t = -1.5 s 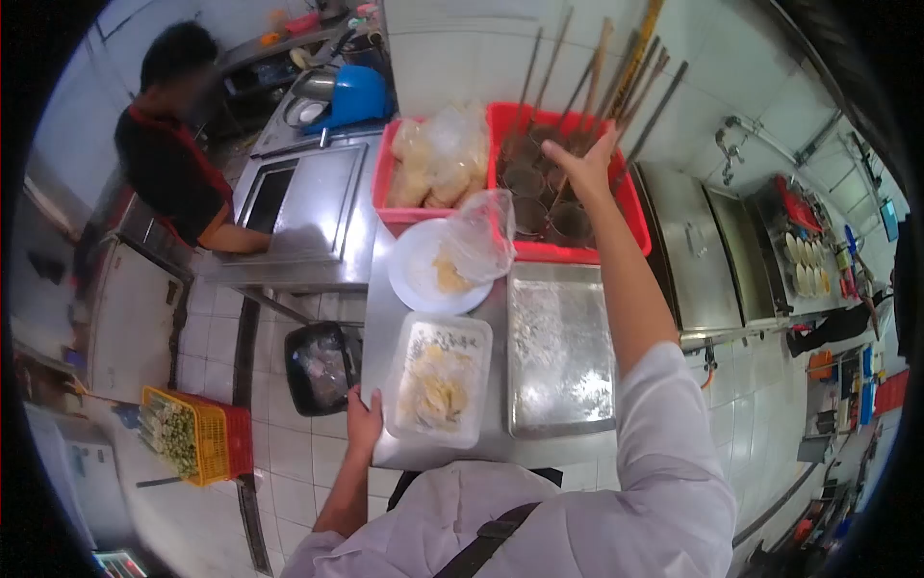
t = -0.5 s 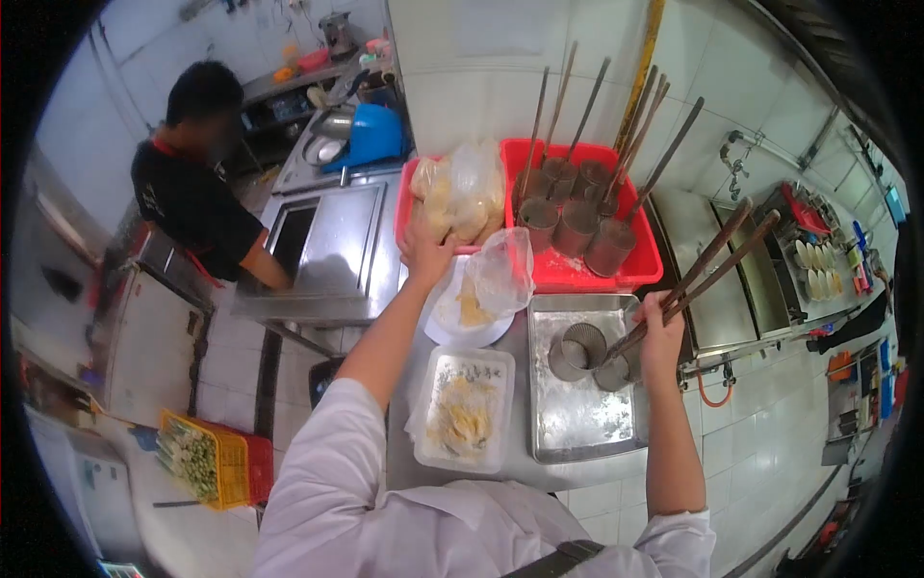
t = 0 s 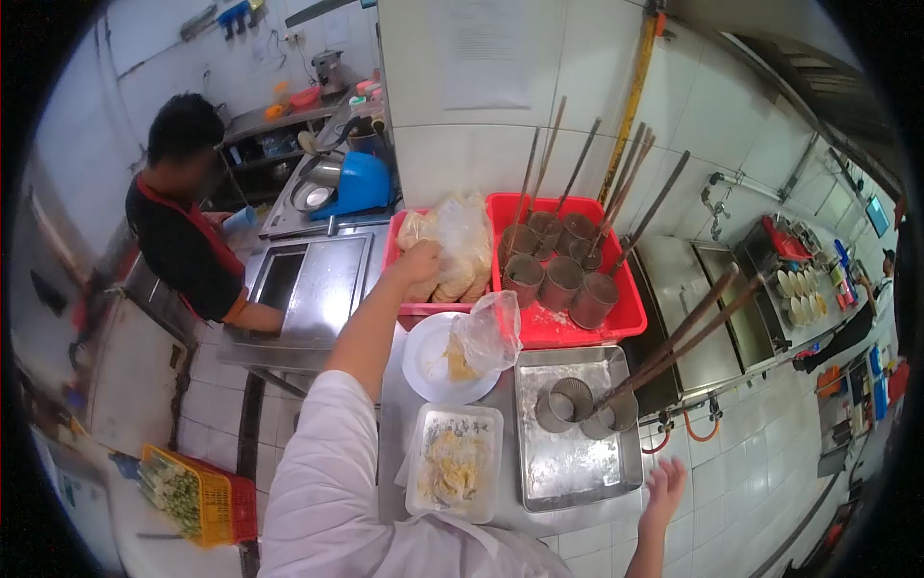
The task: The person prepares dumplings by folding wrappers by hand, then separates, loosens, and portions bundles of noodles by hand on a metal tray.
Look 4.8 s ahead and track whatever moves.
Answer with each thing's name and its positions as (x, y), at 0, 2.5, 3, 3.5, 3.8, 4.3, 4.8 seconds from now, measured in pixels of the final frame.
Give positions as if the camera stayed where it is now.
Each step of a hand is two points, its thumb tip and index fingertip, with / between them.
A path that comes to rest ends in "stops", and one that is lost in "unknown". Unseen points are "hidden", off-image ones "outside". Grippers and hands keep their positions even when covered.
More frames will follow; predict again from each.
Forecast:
loose bundle of yellow noodles: hidden hidden hidden (356, 300) (561, 474) stops
right hand: (660, 468)/(674, 455) (590, 521)/(597, 516) unknown

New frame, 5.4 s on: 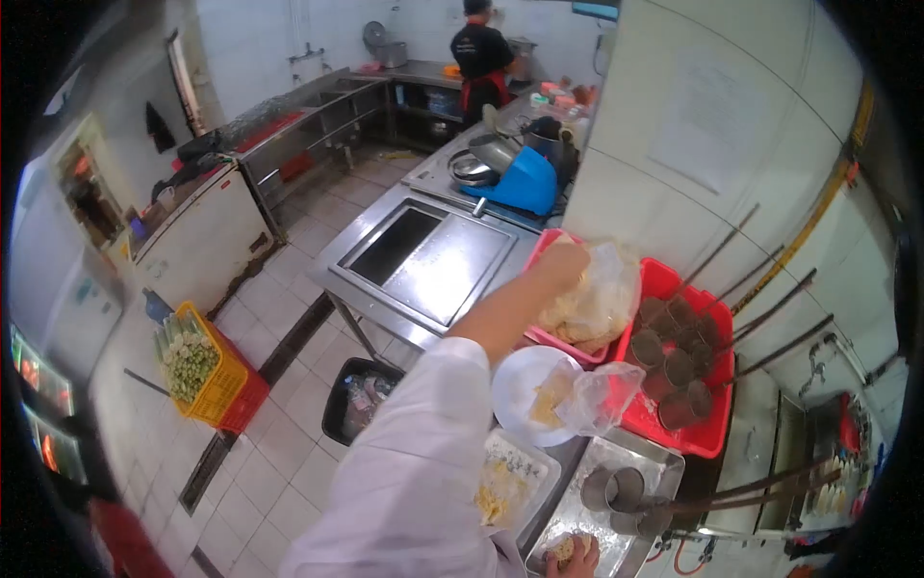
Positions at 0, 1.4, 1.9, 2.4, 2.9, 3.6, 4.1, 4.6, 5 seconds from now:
loose bundle of yellow noodles: (564, 549) (616, 569) stops
compact ball of yellow noodles: (566, 246) (575, 542) stops
floured yellow dumpling: hidden hidden hidden hidden hidden (504, 506) (536, 498) (570, 510) (598, 549)
left hand: (567, 273)/(570, 268) (498, 492)/(491, 483) (471, 510)/(475, 483) (476, 498)/(465, 471) (479, 494)/(480, 477) (483, 488)/(490, 478) (480, 470)/(483, 470) (474, 473)/(481, 470) (484, 473)/(492, 469)
right hand: (552, 552)/(577, 534) (560, 557)/(565, 548) (504, 508)/(499, 484) (528, 499)/(531, 476) (522, 512)/(526, 493) (496, 506)/(501, 497) (537, 490)/(535, 480) (570, 502)/(570, 490) (605, 545)/(619, 534)

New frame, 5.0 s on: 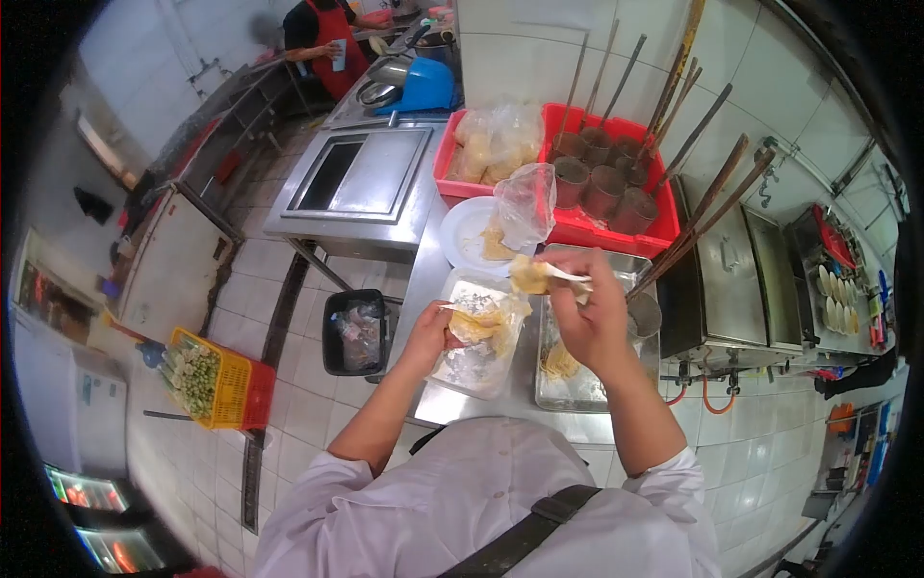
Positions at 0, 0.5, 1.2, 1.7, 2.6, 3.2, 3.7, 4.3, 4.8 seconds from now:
floured yellow dumpling: (534, 275) (582, 298) stops
floured yellow dumpling: (476, 324) (465, 321) (501, 262) (526, 264) (499, 260) (497, 264) (498, 283) (489, 301) (484, 298)
left hand: (450, 306)/(457, 303) (438, 305)/(444, 303) (502, 314)/(492, 283) (493, 313)/(491, 309) (480, 300)/(480, 291) (477, 314)/(471, 301) (456, 288)/(468, 295) (464, 285)/(470, 289) (450, 279)/(456, 282)
right hand: (549, 283)/(553, 260) (584, 295)/(585, 275) (489, 277)/(488, 277) (535, 248)/(526, 241) (522, 238)/(520, 232) (518, 242)/(516, 236) (520, 255)/(512, 250) (503, 310)/(496, 292) (514, 313)/(502, 308)

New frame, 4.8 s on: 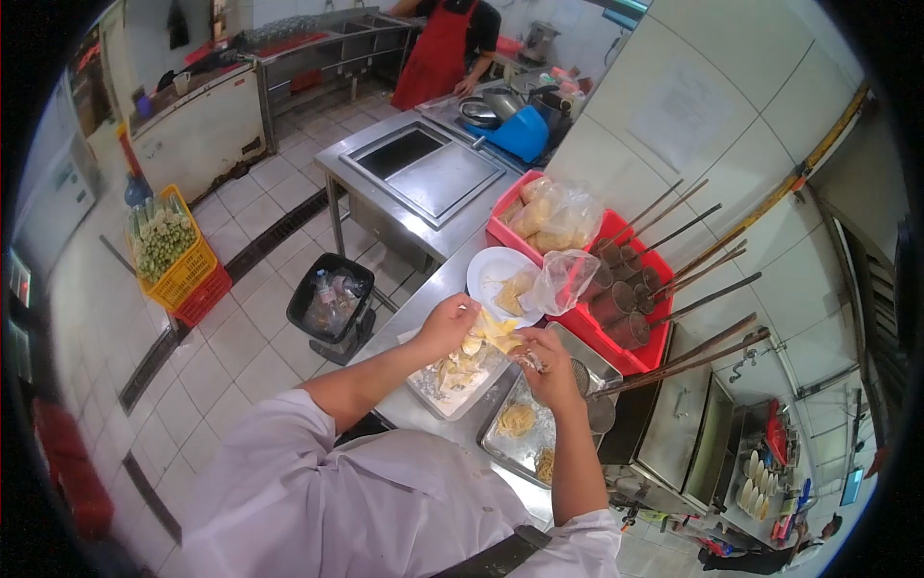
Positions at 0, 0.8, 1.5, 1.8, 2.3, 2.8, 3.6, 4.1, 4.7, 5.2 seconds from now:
loose bundle of yellow noodles: (544, 464) (544, 464) (544, 464) (544, 464) (540, 448) (548, 453) (531, 447) (556, 442) (556, 444) (555, 428)
floured yellow dumpling: (500, 334) (481, 338) (618, 424) (622, 403) stops
left hand: (478, 303)/(480, 309) (461, 294)/(467, 302) (477, 355)/(467, 348) (453, 378)/(454, 366) (566, 402)/(571, 385) (581, 440)/(587, 413) (529, 455)/(547, 439) (562, 448)/(570, 435) (573, 439)/(575, 431) (607, 437)/(608, 418)
right hand: (520, 358)/(515, 349) (516, 354)/(519, 354) (621, 424)/(630, 414) (612, 422)/(621, 419) (553, 453)/(568, 431) (574, 449)/(581, 436) (548, 463)/(557, 443) (591, 448)/(593, 442) (586, 434)/(588, 423) (570, 443)/(567, 429)

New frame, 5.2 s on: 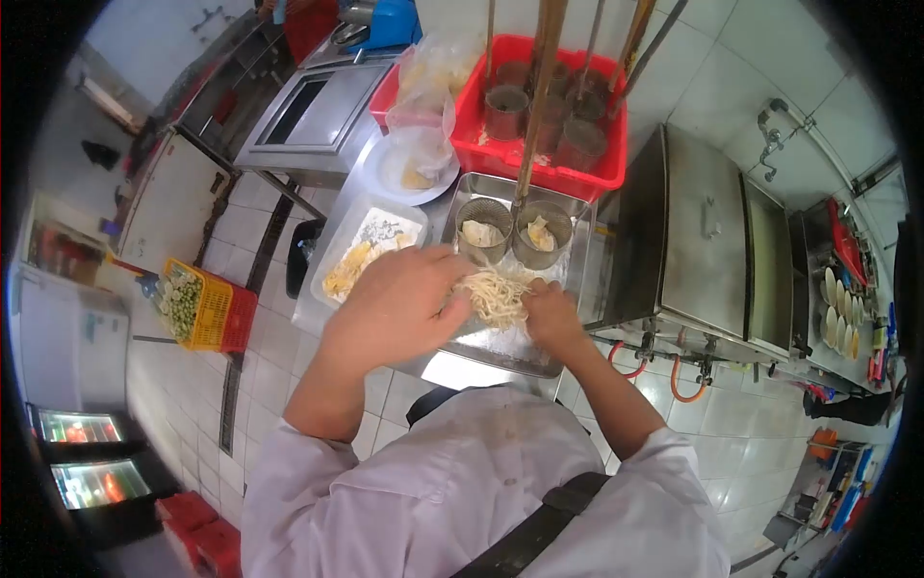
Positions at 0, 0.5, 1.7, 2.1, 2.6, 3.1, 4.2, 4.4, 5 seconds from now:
loose bundle of yellow noodles: (494, 296) (522, 309) (488, 274) (522, 258) (546, 267) (522, 292) (510, 312) (500, 320) (511, 311)
left hand: (464, 295)/(463, 266) (487, 311)/(496, 293) (456, 255)/(461, 235) (512, 303)/(514, 254) (489, 275)/(495, 265) (531, 246)/(528, 228) (514, 333)/(514, 303) (510, 328)/(511, 304) (470, 316)/(466, 297)
right hand: (530, 309)/(523, 292) (542, 294)/(532, 269) (529, 290)/(522, 274) (534, 218)/(513, 189) (598, 210)/(579, 186) (509, 299)/(502, 277) (511, 318)/(517, 289) (510, 344)/(510, 319) (546, 301)/(539, 283)

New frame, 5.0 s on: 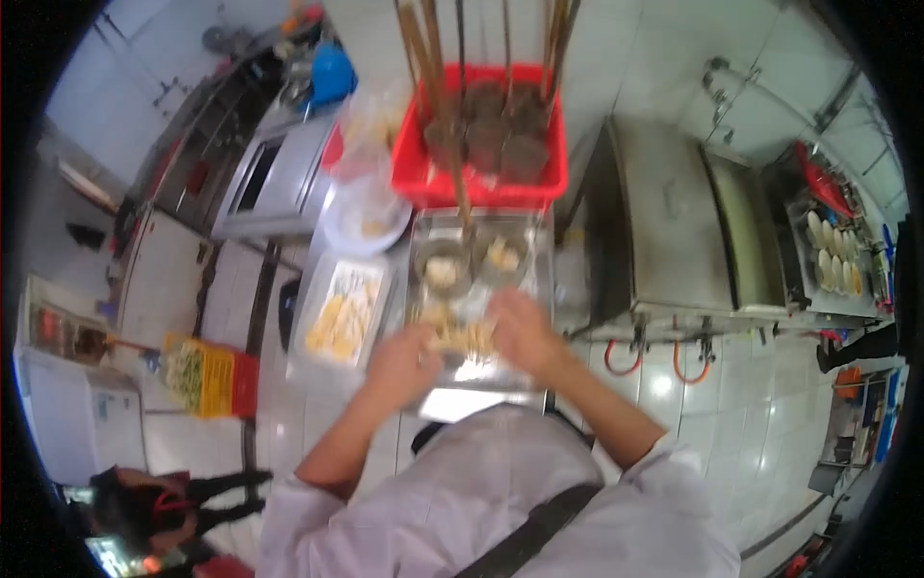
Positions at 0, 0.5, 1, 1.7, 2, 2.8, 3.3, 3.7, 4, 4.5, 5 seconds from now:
loose bundle of yellow noodles: (465, 338) (479, 293) (467, 311) (456, 326) (467, 314) (457, 331) (495, 334) (480, 327) (483, 325) (484, 322) (469, 349)
left hand: (433, 349)/(427, 332) (447, 344)/(443, 324) (466, 316)/(466, 305) (445, 324)/(444, 291) (492, 343)/(494, 322) (466, 367)/(463, 356) (476, 349)/(464, 309) (493, 363)/(484, 314) (497, 358)/(483, 311) (462, 320)/(447, 312) (446, 308)/(427, 293)
right hand: (501, 322)/(489, 306) (466, 246)/(425, 231) (436, 213)/(421, 194) (501, 329)/(485, 323) (490, 329)/(482, 295) (452, 376)/(448, 357) (628, 351)/(626, 344) (694, 363)/(693, 362) (701, 369)/(700, 369) (604, 366)/(604, 362) (504, 330)/(495, 320)

